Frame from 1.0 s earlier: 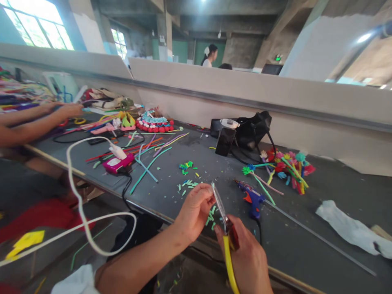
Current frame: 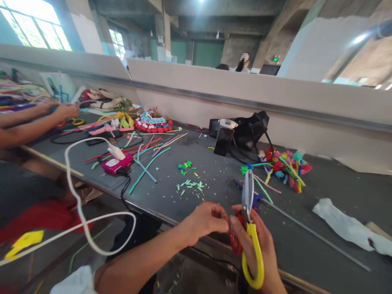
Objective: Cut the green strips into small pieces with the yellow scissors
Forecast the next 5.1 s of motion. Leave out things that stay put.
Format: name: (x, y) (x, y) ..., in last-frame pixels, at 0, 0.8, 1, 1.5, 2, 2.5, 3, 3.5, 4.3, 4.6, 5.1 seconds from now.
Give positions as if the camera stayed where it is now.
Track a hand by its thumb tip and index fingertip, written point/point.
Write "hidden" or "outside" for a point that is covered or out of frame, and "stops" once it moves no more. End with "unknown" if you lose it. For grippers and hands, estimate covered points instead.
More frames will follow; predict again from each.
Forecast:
yellow and red handled scissors: (248, 224) (244, 226) (231, 231) (223, 230) (224, 231) (244, 224) (244, 226) (241, 227) (241, 228) (243, 228) (232, 233)
short light green strip piece: (215, 190) (221, 197) (211, 185) (210, 183) (211, 184) hidden hidden hidden hidden hidden hidden
short light green strip piece: hidden hidden hidden hidden hidden hidden hidden (208, 195) (223, 218) (226, 222) (211, 185)
left hand: (229, 228)/(227, 228) (220, 203)/(220, 205) (210, 188)/(209, 191) (210, 189)/(208, 192) (211, 190)/(210, 193) (191, 186)/(194, 189) (196, 210)/(194, 210) (206, 197)/(206, 199) (222, 224)/(221, 225) (224, 227)/(224, 228) (214, 190)/(212, 192)
right hand: (232, 217)/(234, 211) (230, 218)/(232, 215) (222, 225)/(225, 219) (218, 225)/(221, 217) (219, 228)/(219, 226) (229, 218)/(232, 219) (230, 221)/(231, 220) (226, 221)/(226, 219) (225, 219)/(225, 224) (228, 219)/(228, 223) (226, 226)/(227, 215)

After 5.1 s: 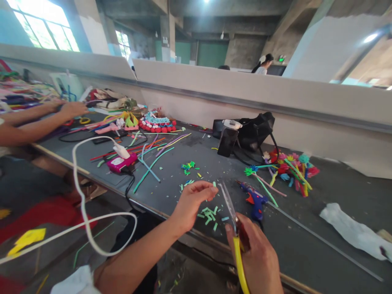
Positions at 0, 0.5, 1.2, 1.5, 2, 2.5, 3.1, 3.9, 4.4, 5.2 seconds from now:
yellow and red handled scissors: (236, 235) (232, 230) (231, 232) (235, 228) (249, 231) (252, 230) (256, 236) (252, 229) (229, 232) (229, 232)
short light green strip piece: (215, 185) (214, 185) (214, 186) (220, 196) (231, 228) hidden hidden (230, 204) (217, 184) (218, 184)
left hand: (218, 190)/(216, 193) (216, 191)/(215, 192) (217, 192)/(216, 195) (222, 202)/(220, 206) (227, 238)/(227, 238) (235, 235)/(229, 237) (239, 235)/(231, 237) (229, 208)/(226, 211) (217, 186)/(216, 191) (218, 188)/(218, 192)
right hand: (230, 228)/(231, 217) (229, 227)/(230, 218) (232, 229)/(228, 220) (229, 223)/(229, 219) (233, 222)/(233, 216) (240, 223)/(236, 215) (245, 224)/(244, 216) (238, 219)/(238, 214) (224, 226)/(226, 218) (226, 228)/(225, 220)

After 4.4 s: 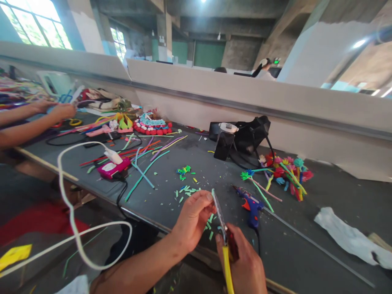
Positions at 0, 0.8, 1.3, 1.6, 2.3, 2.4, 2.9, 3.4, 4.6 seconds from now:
yellow and red handled scissors: (225, 243) (226, 243) (248, 234) (249, 238) (245, 239) (234, 242) (224, 240) stops
short light green strip piece: (213, 194) (214, 194) (227, 226) (230, 243) (221, 207) (210, 193) stops
left hand: (213, 197)/(212, 202) (214, 198)/(214, 203) (223, 230)/(223, 231) (228, 244)/(223, 243) (220, 212)/(218, 217) (211, 198)/(207, 206) (211, 196)/(209, 203) stops
right hand: (220, 237)/(222, 228) (222, 238)/(222, 229) (237, 224)/(234, 218) (231, 231)/(234, 222) (232, 231)/(232, 226) (224, 235)/(228, 228) (217, 237)/(222, 226) (219, 236)/(222, 224) (220, 238)/(221, 227)

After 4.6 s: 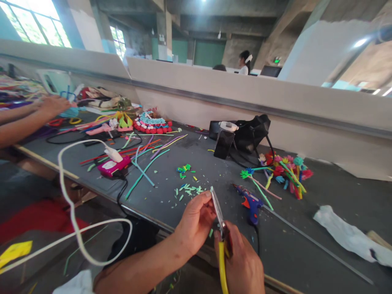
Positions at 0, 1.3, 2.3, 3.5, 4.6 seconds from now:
yellow and red handled scissors: (222, 238) (254, 237) (248, 233) (245, 232) (224, 239)
left hand: (212, 193)/(211, 200) (237, 237)/(232, 243) (202, 215)/(202, 219) (226, 238)/(228, 240) (210, 194)/(209, 199)
right hand: (220, 235)/(221, 224) (237, 227)/(239, 220) (231, 225)/(233, 220) (230, 225)/(230, 218) (220, 233)/(222, 223)

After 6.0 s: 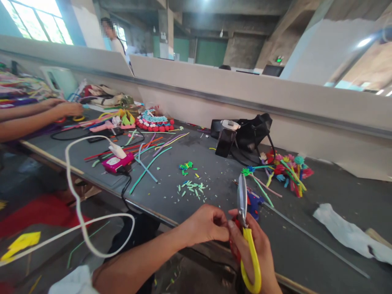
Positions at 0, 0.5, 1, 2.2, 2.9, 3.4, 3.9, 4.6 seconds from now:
yellow and red handled scissors: (245, 229) (250, 226) (242, 230) (225, 235) (247, 229) (251, 226) (243, 227) (223, 232)
short light green strip piece: hidden hidden (220, 197) (213, 188) (230, 229) (226, 214) (222, 201) (211, 185)
left hand: (230, 238)/(225, 235) (235, 240)/(231, 240) (221, 202)/(220, 204) (214, 192)/(212, 197) (228, 233)/(225, 232) (230, 235)/(229, 238) (222, 207)/(220, 210) (212, 189)/(210, 194)
right hand: (229, 222)/(231, 216) (237, 219)/(236, 214) (228, 223)/(230, 218) (218, 232)/(222, 222) (230, 222)/(233, 213) (235, 218)/(238, 214) (233, 219)/(232, 215) (214, 229)/(221, 220)

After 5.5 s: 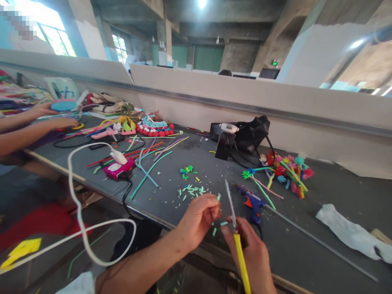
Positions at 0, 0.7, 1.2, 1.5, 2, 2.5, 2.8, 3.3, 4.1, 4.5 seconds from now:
yellow and red handled scissors: (236, 234) (251, 226) (232, 235) (224, 236) (225, 236) (225, 236) (225, 237) (250, 229) (261, 239) (254, 234)
short light green strip piece: (219, 198) (216, 194) (214, 192) (211, 189) (212, 189) (213, 189) (213, 190) hidden hidden hidden
left hand: (218, 202)/(215, 210) (230, 237)/(230, 241) (212, 196)/(210, 201) (212, 193)/(210, 198) (212, 194)/(211, 198) (213, 194)/(212, 199) (214, 194)/(213, 199) (199, 186)/(199, 189) (217, 210)/(216, 214) (218, 210)/(217, 214)
right hand: (223, 229)/(225, 225) (234, 220)/(237, 216) (222, 230)/(227, 222) (217, 234)/(224, 222) (217, 233)/(222, 222) (217, 235)/(221, 224) (218, 235)/(220, 227) (238, 221)/(234, 223) (246, 230)/(243, 228) (239, 223)/(238, 223)

